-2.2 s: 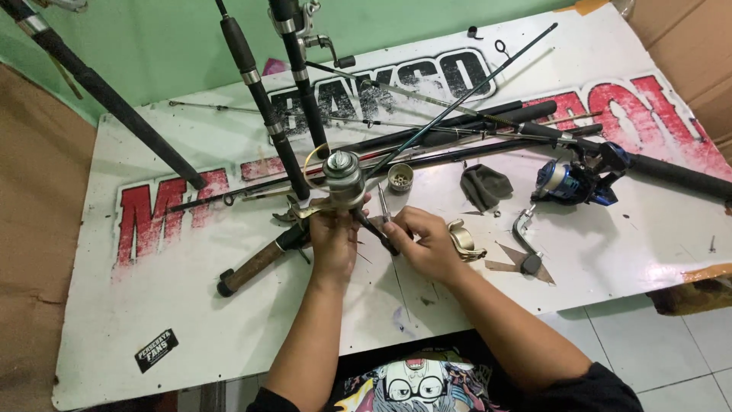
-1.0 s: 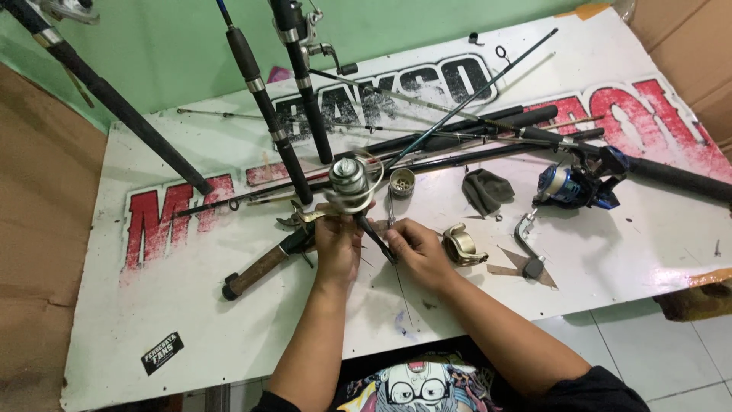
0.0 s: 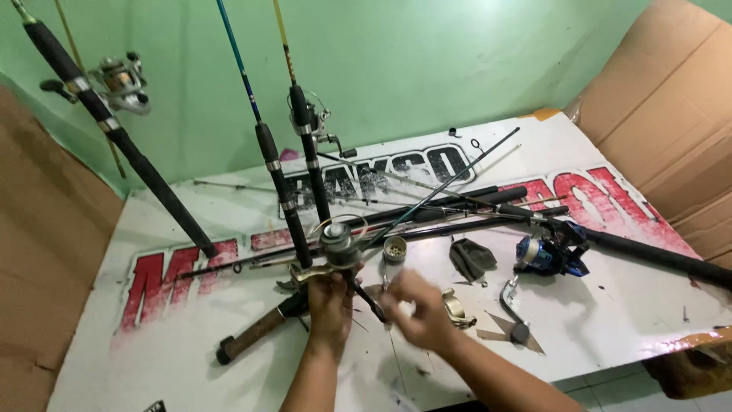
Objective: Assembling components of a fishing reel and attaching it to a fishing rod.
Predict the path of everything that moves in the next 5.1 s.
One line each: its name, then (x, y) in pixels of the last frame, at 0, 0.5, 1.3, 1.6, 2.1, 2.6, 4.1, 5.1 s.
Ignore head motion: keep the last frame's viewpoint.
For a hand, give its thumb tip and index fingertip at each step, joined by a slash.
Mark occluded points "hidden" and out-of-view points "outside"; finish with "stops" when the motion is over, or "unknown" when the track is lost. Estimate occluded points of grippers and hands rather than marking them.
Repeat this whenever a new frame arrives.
silver spinning reel: (341, 251) (343, 252) (345, 254) (352, 252) (360, 254) (343, 253) (376, 266) (363, 263)
left hand: (340, 275)/(340, 262) (343, 272)/(336, 270) (343, 269)/(337, 275) (349, 270)/(339, 273) (358, 276)/(357, 273) (340, 276)/(336, 272) (360, 287)/(359, 279) (355, 280)/(343, 256)
right hand: (382, 302)/(390, 310) (374, 288)/(382, 307) (374, 287)/(380, 305) (387, 277)/(382, 271) (363, 270)/(371, 237) (369, 308)/(375, 318) (361, 284)/(372, 237) (371, 302)/(372, 288)

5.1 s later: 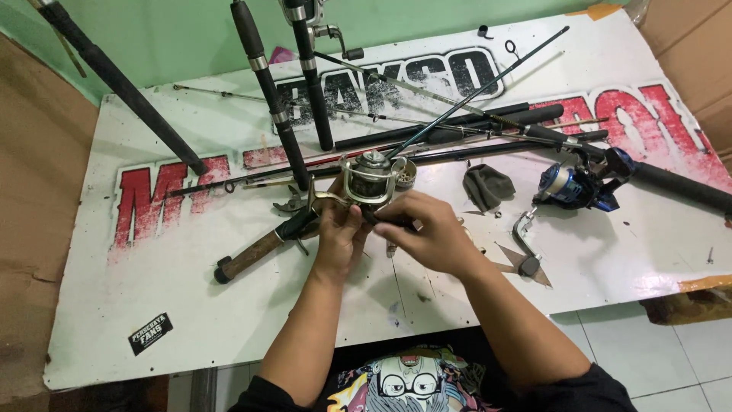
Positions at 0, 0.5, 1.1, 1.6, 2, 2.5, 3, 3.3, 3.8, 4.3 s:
silver spinning reel: (368, 184) (360, 175) (381, 170) (400, 165) (399, 170) (404, 167) (420, 160) (422, 161) (421, 163) (433, 165)
blue fishing rod with black grip: (247, 32) (247, 32) (247, 32) (247, 32) (247, 32) (210, 23) (323, 125) (340, 132) (349, 131) (357, 131)
left hand: (359, 202)/(345, 173) (349, 204)/(340, 178) (361, 190)/(364, 189) (348, 185)/(310, 151) (279, 111)/(224, 101) (258, 109)/(273, 104) (331, 189)/(343, 168) (339, 193)/(346, 175) (345, 191)/(353, 173) (345, 196)/(365, 177)
right hand: (376, 230)/(378, 214) (373, 238)/(368, 219) (361, 204)/(374, 163) (389, 177)/(397, 173) (378, 185)/(394, 175) (389, 180)/(403, 168) (405, 173)/(420, 160) (409, 178)/(429, 157) (406, 187)/(424, 158) (420, 183)/(437, 156)

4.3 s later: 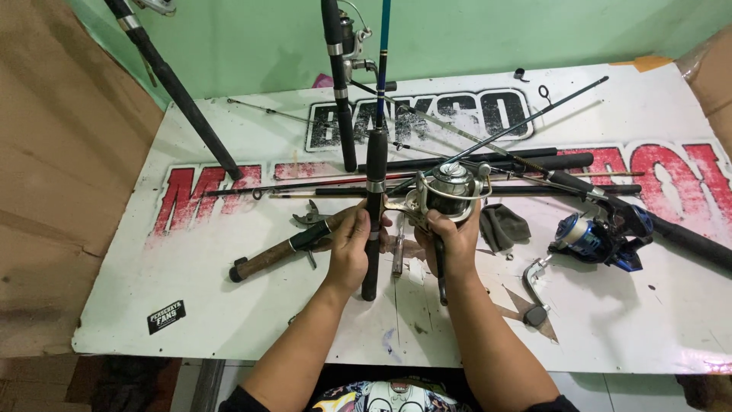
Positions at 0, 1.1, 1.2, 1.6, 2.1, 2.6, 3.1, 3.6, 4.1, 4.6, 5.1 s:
silver spinning reel: (447, 195) (434, 198) (435, 199) (441, 194) (391, 160) (404, 161) (390, 158) (398, 153) (400, 154) (401, 157) (393, 157)
blue fishing rod with black grip: (376, 154) (353, 178) (352, 181) (350, 186) (314, 183) (343, 190) (326, 185) (332, 187) (332, 187) (332, 187) (323, 187)
left hand: (363, 213)/(384, 198) (344, 194)/(377, 211) (343, 198)/(378, 212) (351, 204)/(380, 205) (334, 200)/(353, 193) (360, 208)/(373, 204) (349, 188)/(359, 205) (367, 186)/(367, 204) (366, 187)/(369, 202) (369, 187)/(368, 199) (359, 185)/(361, 202)
right hand: (433, 210)/(454, 186) (425, 220)/(444, 185) (425, 222)/(443, 189) (430, 214)/(453, 175) (389, 232)/(390, 218) (366, 245)/(380, 230) (364, 247)/(379, 237) (363, 251)/(378, 230) (371, 246)/(373, 229) (373, 238)/(365, 230) (359, 243)/(372, 227)

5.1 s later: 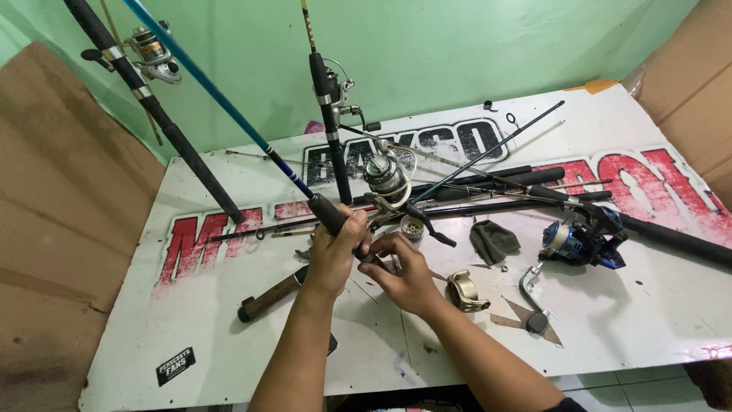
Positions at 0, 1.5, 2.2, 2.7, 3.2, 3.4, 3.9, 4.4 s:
silver spinning reel: (387, 184) (354, 189) (355, 190) (353, 194) (362, 188) (363, 188) stops
blue fishing rod with black grip: (327, 214) (315, 229) (318, 232) (319, 237) (326, 233) stops
left hand: (358, 212)/(361, 227) (344, 219)/(347, 237) (348, 224)/(355, 246) (346, 228)/(352, 250) (355, 228)/(360, 240) (356, 232)/(360, 246) (355, 228)/(360, 250) (359, 225)/(365, 250)
right hand: (361, 269)/(372, 252) (369, 272)/(367, 257) (371, 278)/(374, 258) (371, 277)/(370, 264) (368, 287)/(381, 261) (374, 281)/(373, 267) (365, 283)/(369, 251) (368, 282)/(373, 243)

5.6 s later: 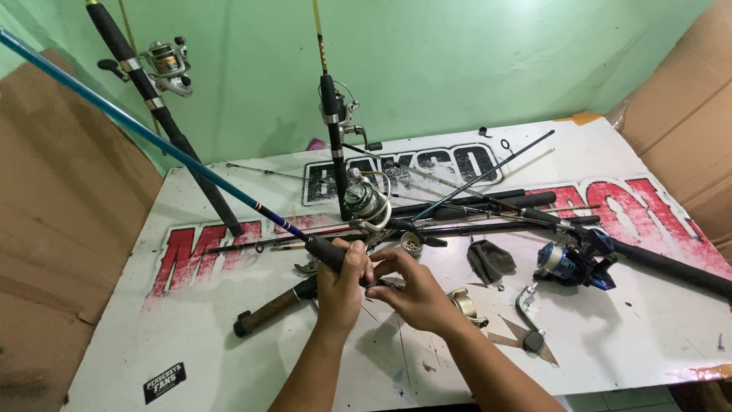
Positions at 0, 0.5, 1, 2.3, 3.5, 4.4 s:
silver spinning reel: (367, 206) (367, 206) (365, 204) (371, 206) (378, 205) (384, 207)
right hand: (366, 294)/(368, 258) (366, 296)/(369, 268) (361, 301)/(369, 276) (363, 302)/(374, 280) (364, 305)/(373, 280) (374, 301)/(380, 289)

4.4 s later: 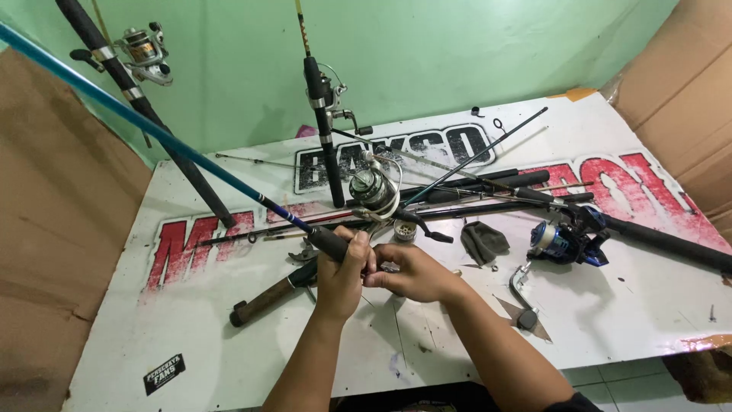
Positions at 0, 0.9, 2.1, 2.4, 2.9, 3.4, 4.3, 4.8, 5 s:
silver spinning reel: (374, 193) (372, 194) (375, 195) (371, 192) (380, 193) (377, 184) (382, 176) stops
blue fishing rod with black grip: (328, 241) (326, 242) (324, 235) (322, 235) (329, 233) (340, 217) (368, 195) (376, 198) (378, 197)
left hand: (361, 232)/(360, 254) (361, 234)/(361, 252) (357, 229)/(357, 252) (356, 228)/(357, 246) (363, 227)/(362, 251) (365, 230)/(373, 228) (362, 203)/(376, 188) (369, 203)/(383, 201) (370, 204)/(384, 203)
right hand: (368, 289)/(374, 276) (362, 286)/(373, 278) (363, 283)/(370, 274) (356, 277)/(369, 263) (365, 283)/(370, 276) (356, 269)/(368, 275) (366, 255)/(376, 272) (374, 262)/(381, 273) (375, 263)/(382, 274)

